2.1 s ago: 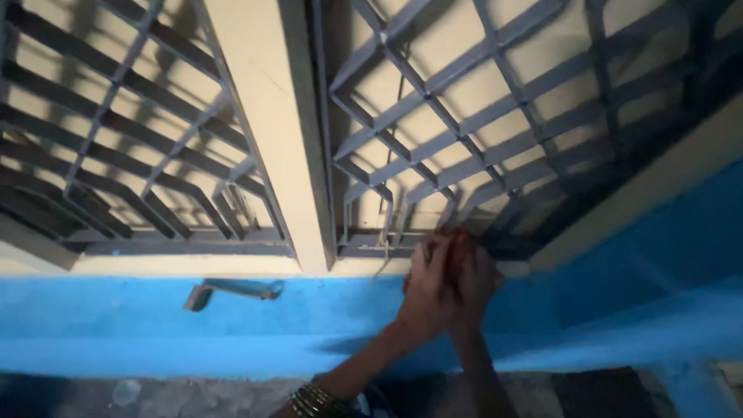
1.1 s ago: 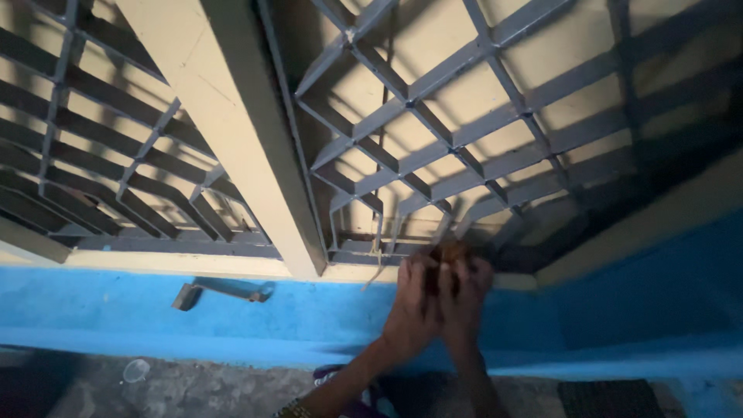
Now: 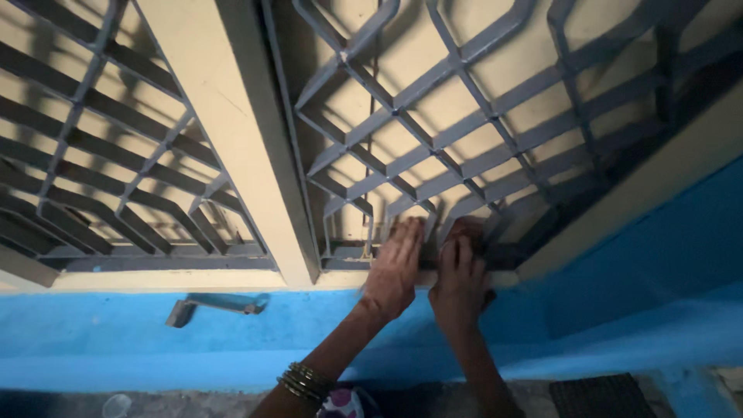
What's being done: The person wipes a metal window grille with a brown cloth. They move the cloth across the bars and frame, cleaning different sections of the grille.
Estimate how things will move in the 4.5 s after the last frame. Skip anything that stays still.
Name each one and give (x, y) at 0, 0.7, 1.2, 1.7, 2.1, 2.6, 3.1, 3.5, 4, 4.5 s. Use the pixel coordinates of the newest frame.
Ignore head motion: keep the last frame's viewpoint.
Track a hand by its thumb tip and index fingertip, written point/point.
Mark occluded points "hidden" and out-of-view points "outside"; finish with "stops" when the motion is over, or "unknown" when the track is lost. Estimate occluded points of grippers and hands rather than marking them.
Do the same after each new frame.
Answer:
brown striped cloth: (467, 242) (472, 258) (448, 261) (408, 230) (409, 230) (407, 232) (441, 254) (444, 247) (458, 295) (508, 228)
left hand: (408, 270)/(417, 224) (398, 276)/(411, 237) (399, 283)/(412, 233) (382, 295)/(401, 261) (397, 287)/(418, 252) (388, 304)/(412, 263) (416, 276)/(427, 235) (422, 288)/(426, 242) (439, 302)/(446, 258) (491, 270)/(480, 217)
right hand: (443, 279)/(453, 238) (445, 267)/(463, 230) (447, 274)/(451, 248) (377, 259)/(384, 233) (388, 261)/(397, 235) (388, 259)/(394, 236) (445, 264)/(447, 247) (433, 247)/(445, 235) (463, 289)/(466, 270) (491, 239)/(519, 226)

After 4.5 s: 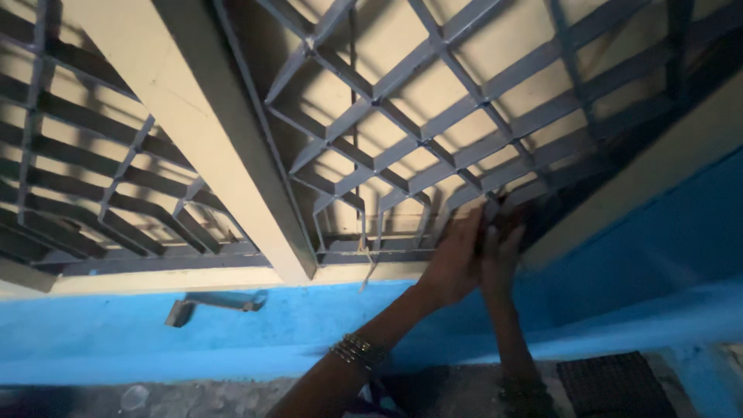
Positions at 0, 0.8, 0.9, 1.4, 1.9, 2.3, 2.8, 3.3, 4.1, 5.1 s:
brown striped cloth: (506, 218) (500, 250) (500, 306) (509, 241) (560, 223) (536, 233) (509, 271) (487, 285) outside hidden
left hand: (488, 264)/(476, 209) (481, 280)/(471, 222) (475, 271)/(473, 222) (484, 283)/(469, 220) (471, 278)/(469, 225) (473, 278)/(467, 223) (482, 285)/(476, 231) (488, 336)/(500, 301) outside unknown
right hand: (489, 230)/(520, 215) (481, 265)/(496, 243) (502, 273)/(510, 255) (479, 264)/(497, 237) (549, 239)/(591, 220) (521, 238)/(564, 226) (503, 280)/(537, 260) (484, 270)/(512, 249) outside unknown

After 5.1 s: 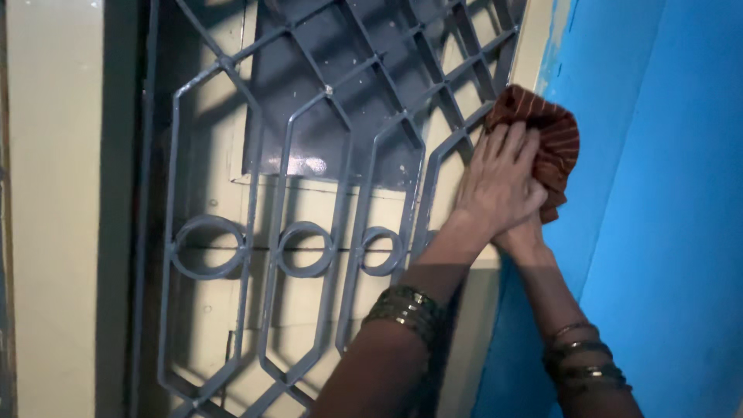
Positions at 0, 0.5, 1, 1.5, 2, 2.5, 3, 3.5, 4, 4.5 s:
brown striped cloth: (539, 142) (542, 157) outside outside outside (550, 126) (527, 217) (513, 275) (495, 337) (490, 375)
left hand: (534, 191)/(529, 137) (529, 194)/(537, 138) (569, 36)/outside outside (580, 27)/outside (540, 188)/(530, 117) (517, 268)/(517, 211) (504, 346)/(492, 276) (487, 411)/(478, 343) outside/(469, 387)
right hand: (473, 215)/(486, 179) (475, 214)/(483, 181) (507, 46)/(519, 3) outside (520, 12)/outside (492, 154)/(511, 125) (469, 247)/(482, 220) (490, 311)/(479, 276) (480, 357)/(469, 325) (472, 385)/(461, 356)

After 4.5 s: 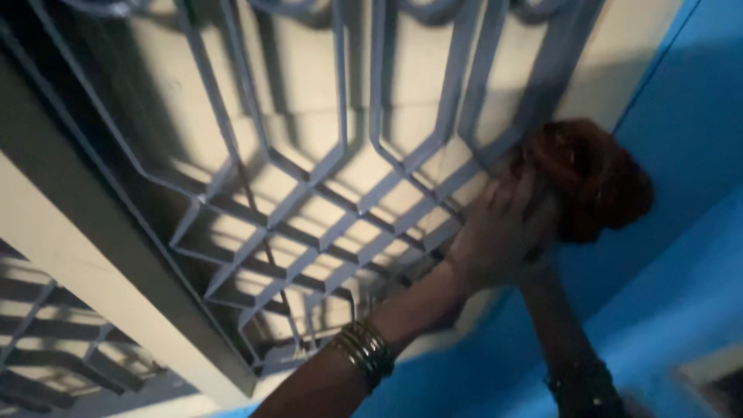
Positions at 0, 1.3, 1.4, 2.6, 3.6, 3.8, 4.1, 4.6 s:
brown striped cloth: (585, 179) hidden hidden (540, 238) (499, 300) (479, 328) (496, 312) (485, 323)
left hand: (550, 264)/(552, 191) outside/(706, 35) outside/(706, 35) (528, 303)/(543, 267) (486, 349)/(498, 331) (476, 380)/(487, 355) (499, 381)/(510, 343) (489, 355)/(492, 329)
right hand: (555, 191)/(546, 158) (560, 61)/(580, 21) (557, 60)/(577, 20) (479, 253)/(493, 231) (451, 315)/(465, 298) (443, 346)/(458, 328) (453, 338)/(468, 321) (453, 326)/(469, 310)

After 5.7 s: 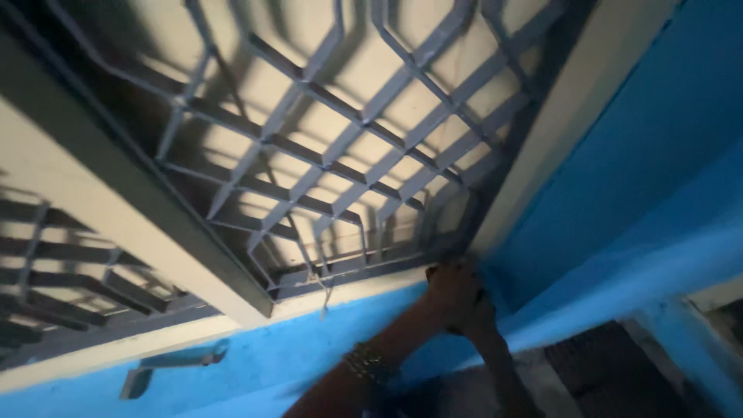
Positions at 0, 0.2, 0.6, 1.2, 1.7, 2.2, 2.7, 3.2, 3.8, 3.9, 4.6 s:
brown striped cloth: (453, 281) (507, 217) (559, 42) (506, 190) (567, 59) (536, 120) outside (554, 44) outside outside outside
left hand: (493, 290)/(492, 274) (510, 254)/(522, 217) (555, 109)/(589, 26) (503, 233)/(509, 179) (563, 96)/(582, 27) (549, 180)/(558, 106) outside (528, 126)/(523, 87) outside (591, 39)/outside outside
right hand: (464, 262)/(484, 246) (505, 225)/(533, 206) (482, 98)/(516, 67) (456, 205)/(490, 175) (479, 102)/(526, 61) (523, 155)/(549, 112) outside (468, 97)/(512, 43) outside (540, 25)/outside outside

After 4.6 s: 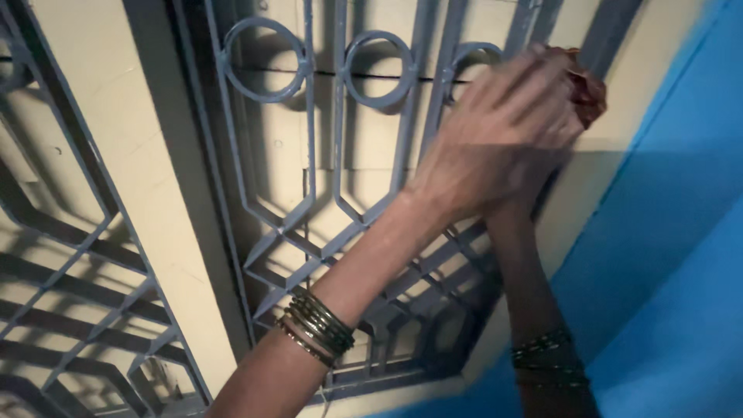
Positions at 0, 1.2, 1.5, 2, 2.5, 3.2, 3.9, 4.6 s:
brown striped cloth: (576, 91) (520, 138) (485, 160) (466, 238) (475, 227) (503, 236) (490, 269) (506, 266)
left hand: (522, 142)/(563, 87) (528, 242)/(536, 173) (485, 233)/(486, 164) (495, 323)/(478, 243) (473, 301)/(487, 249) (516, 324)/(520, 257) (484, 335)/(507, 296) (501, 317)/(497, 284)
right hand: (507, 132)/(541, 99) (516, 216)/(512, 170) (483, 226)/(477, 183) (489, 285)/(474, 238) (466, 276)/(473, 246) (506, 280)/(506, 246) (481, 308)/(479, 282) (491, 300)/(502, 274)

